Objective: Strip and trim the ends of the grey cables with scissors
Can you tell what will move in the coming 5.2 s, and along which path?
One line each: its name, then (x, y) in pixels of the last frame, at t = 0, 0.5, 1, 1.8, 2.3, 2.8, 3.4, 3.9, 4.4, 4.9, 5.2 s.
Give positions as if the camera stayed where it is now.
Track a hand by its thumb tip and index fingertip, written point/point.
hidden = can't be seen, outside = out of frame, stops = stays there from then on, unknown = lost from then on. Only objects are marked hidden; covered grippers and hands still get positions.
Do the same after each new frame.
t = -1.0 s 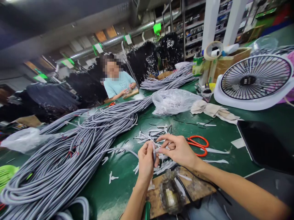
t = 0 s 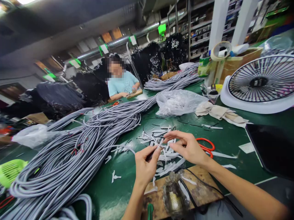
left hand: (161, 150)/(163, 151) (163, 149)/(166, 157) (160, 147)/(164, 157) (163, 149)/(166, 148) (163, 149)/(164, 148) (163, 148)/(164, 151) (162, 151)/(164, 147) (163, 152)/(166, 150) (162, 152)/(166, 151) (165, 153)/(170, 153) (162, 150)/(165, 147)
right hand: (168, 143)/(164, 137) (166, 148)/(162, 140) (169, 142)/(166, 133) (168, 143)/(166, 135) (165, 145)/(163, 139) (170, 141)/(167, 130) (169, 142)/(168, 139) (168, 143)/(169, 144) (165, 144)/(171, 146) (166, 140)/(166, 142) (164, 149)/(164, 149)

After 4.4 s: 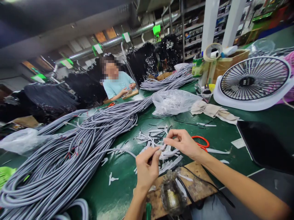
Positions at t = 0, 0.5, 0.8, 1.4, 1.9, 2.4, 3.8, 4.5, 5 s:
grey cable: (125, 150) (125, 151) (123, 151) (123, 151) (123, 152) (125, 147) (127, 156) (131, 155) (128, 149)
left hand: (159, 151)/(163, 150) (162, 152)/(166, 152) (158, 149)/(162, 146) (158, 150)/(162, 152) (160, 151)/(163, 153) (162, 153)/(166, 149) (160, 149)/(162, 161) (161, 149)/(162, 160) (162, 150)/(163, 155)
right hand: (162, 143)/(167, 145) (162, 140)/(162, 142) (161, 148)/(161, 148) (161, 145)/(163, 148) (163, 143)/(170, 149) (163, 137)/(171, 146) (161, 150)/(159, 140) (166, 144)/(160, 142) (163, 148)/(162, 144)

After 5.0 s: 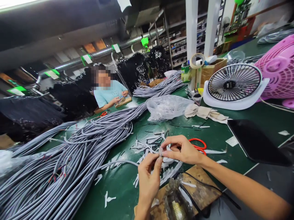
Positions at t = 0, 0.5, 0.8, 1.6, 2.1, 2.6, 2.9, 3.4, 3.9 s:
grey cable: (126, 161) (125, 161) (125, 161) (125, 162) (125, 161) (123, 164) (124, 165) (124, 167) (124, 164)
left hand: (162, 157)/(164, 162) (162, 156)/(159, 153) (162, 156)/(158, 154) (164, 157)/(159, 156) (166, 162)/(165, 165) (162, 159)/(164, 162) (161, 156)/(161, 167) (162, 160)/(161, 173) (162, 160)/(163, 157)
right hand: (163, 155)/(161, 151) (162, 150)/(162, 153) (163, 149)/(163, 152) (165, 150)/(165, 153) (161, 149)/(171, 155) (161, 149)/(175, 155) (162, 150)/(168, 156) (160, 151)/(171, 159) (162, 150)/(175, 157)

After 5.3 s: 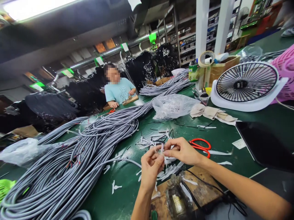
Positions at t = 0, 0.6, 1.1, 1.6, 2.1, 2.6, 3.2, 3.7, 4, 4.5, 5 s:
grey cable: (128, 160) (129, 157) (127, 157) (127, 156) (128, 155) (126, 156) (132, 152) (128, 154) stops
left hand: (163, 153)/(162, 148) (162, 154)/(163, 167) (161, 154)/(158, 170) (161, 153)/(158, 169) (162, 154)/(159, 170) (160, 154)/(161, 168) (168, 158)/(170, 166) (161, 153)/(164, 164) (159, 152)/(162, 148) (159, 153)/(161, 146) (160, 153)/(163, 149)
right hand: (162, 153)/(166, 153) (164, 150)/(169, 155) (166, 151)/(163, 152) (167, 151)/(161, 153) (167, 153)/(163, 154) (164, 150)/(163, 152) (164, 152)/(172, 156) (168, 151)/(162, 150) (164, 149)/(161, 146) (166, 149)/(165, 154) (165, 150)/(165, 156)

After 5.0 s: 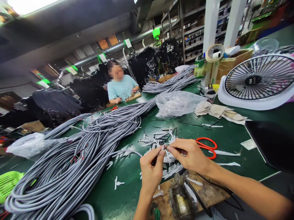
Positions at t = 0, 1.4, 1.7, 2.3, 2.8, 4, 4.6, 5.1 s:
left hand: (164, 151)/(167, 147) (167, 150)/(170, 147) (170, 153)/(175, 150) (172, 153)/(171, 153) (166, 149)/(168, 150) (163, 151)/(163, 151) (169, 152)/(168, 145) (169, 153)/(173, 152)
right hand: (170, 149)/(169, 154) (168, 146)/(168, 147) (168, 147)/(166, 146) (168, 147)/(169, 148) (167, 146)/(165, 143) (169, 145)/(168, 146) (170, 143)/(171, 146) (168, 151)/(177, 155)

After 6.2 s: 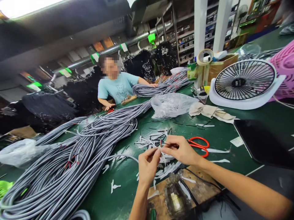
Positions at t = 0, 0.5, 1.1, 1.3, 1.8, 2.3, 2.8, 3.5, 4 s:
grey cable: (126, 156) (127, 157) (130, 159) (126, 162) (120, 161) (119, 158) (122, 157) (114, 159) (114, 160)
red-handled scissors: (196, 145) (196, 145) (196, 145) (190, 146) (167, 165) (167, 169) (167, 168) (151, 183) (164, 158)
left hand: (161, 150)/(164, 154) (161, 150)/(163, 150) (161, 149)/(160, 141) (160, 151)/(159, 142) (154, 156)/(152, 162) (153, 155)/(153, 163) (158, 157)/(163, 165) (151, 158)/(157, 162) (152, 157)/(157, 154)
right hand: (161, 150)/(166, 153) (164, 146)/(168, 149) (190, 150)/(186, 147) (204, 147)/(199, 145) (172, 162)/(175, 156) (169, 165)/(177, 163) (168, 165)/(178, 165) (159, 167)/(172, 169) (168, 149)/(179, 154)

